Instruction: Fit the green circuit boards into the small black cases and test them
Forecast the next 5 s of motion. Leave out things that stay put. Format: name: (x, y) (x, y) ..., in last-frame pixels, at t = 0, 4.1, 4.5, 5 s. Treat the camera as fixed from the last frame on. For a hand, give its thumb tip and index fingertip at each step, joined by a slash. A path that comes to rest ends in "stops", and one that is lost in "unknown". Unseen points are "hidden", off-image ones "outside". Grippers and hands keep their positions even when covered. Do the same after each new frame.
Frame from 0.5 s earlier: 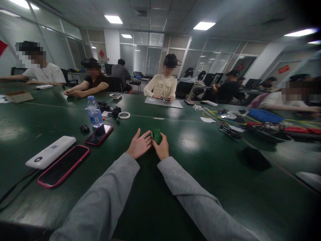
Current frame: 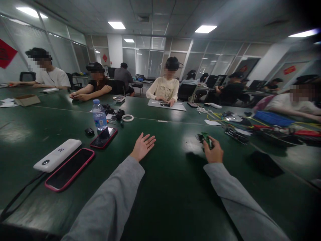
green circuit board: (206, 140) (241, 151) (172, 141) (157, 153)
small black case: (266, 164) (239, 152) (172, 143) (157, 154)
right hand: (205, 142)/(209, 137) (235, 154)/(245, 151) (177, 152)/(174, 142) (176, 152)/(172, 146)

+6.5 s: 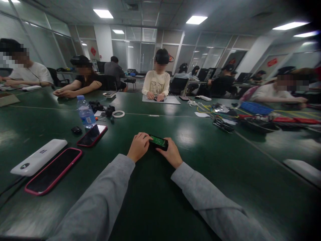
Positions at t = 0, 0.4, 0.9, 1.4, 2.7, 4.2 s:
left hand: (148, 141)/(153, 140) (148, 141)/(153, 139) (148, 141)/(153, 139) (148, 141)/(154, 138) (148, 142)/(153, 139) (158, 144)/(153, 135)

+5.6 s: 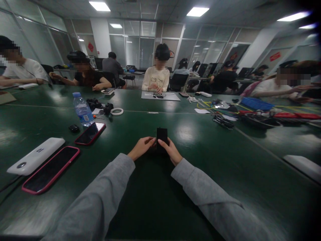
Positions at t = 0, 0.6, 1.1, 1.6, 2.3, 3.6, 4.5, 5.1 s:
left hand: (156, 139)/(157, 142) (151, 135)/(158, 136) (143, 131)/(153, 133) (139, 131)/(151, 132) stops
right hand: (160, 140)/(159, 137) (155, 145)/(157, 139) (158, 142)/(162, 135) (164, 137)/(162, 132) unknown

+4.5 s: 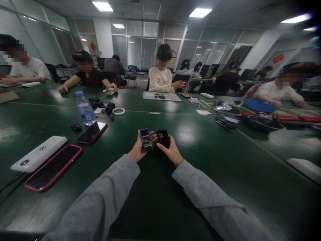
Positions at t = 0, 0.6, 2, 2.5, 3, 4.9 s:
green circuit board: (146, 140) (146, 140) (140, 135) (141, 135) (140, 131) (253, 142)
small black case: (164, 139) (163, 139) (240, 147) (242, 151) stops
left hand: (141, 131)/(153, 132) (141, 131)/(153, 132) (134, 127)/(145, 128) (134, 127)/(145, 128) (131, 126)/(145, 128) (138, 128)/(148, 130)
right hand: (158, 144)/(164, 135) (159, 144)/(164, 135) (234, 148)/(245, 147) (186, 140)/(188, 130) (141, 140)/(140, 130) (245, 142)/(262, 145)

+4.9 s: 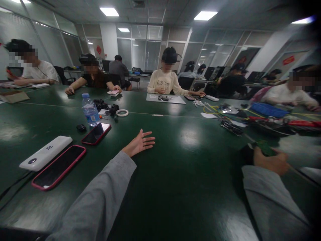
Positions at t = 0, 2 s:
small black case: (247, 155) (237, 154)
right hand: (254, 148)/(273, 152) (241, 147)/(246, 146)

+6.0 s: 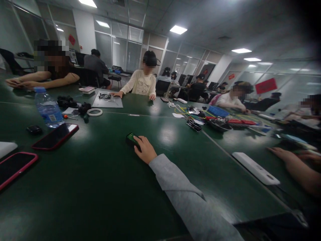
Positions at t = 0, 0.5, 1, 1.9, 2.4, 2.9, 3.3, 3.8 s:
green circuit board: (132, 138) (132, 138) (131, 139) (121, 143) stops
small black case: (132, 141) (132, 141) (131, 142) (121, 146) stops
right hand: (136, 147)/(134, 137) (136, 147)/(134, 137) (136, 147)/(134, 137) (121, 154)/(124, 138) (118, 157)/(123, 142) stops

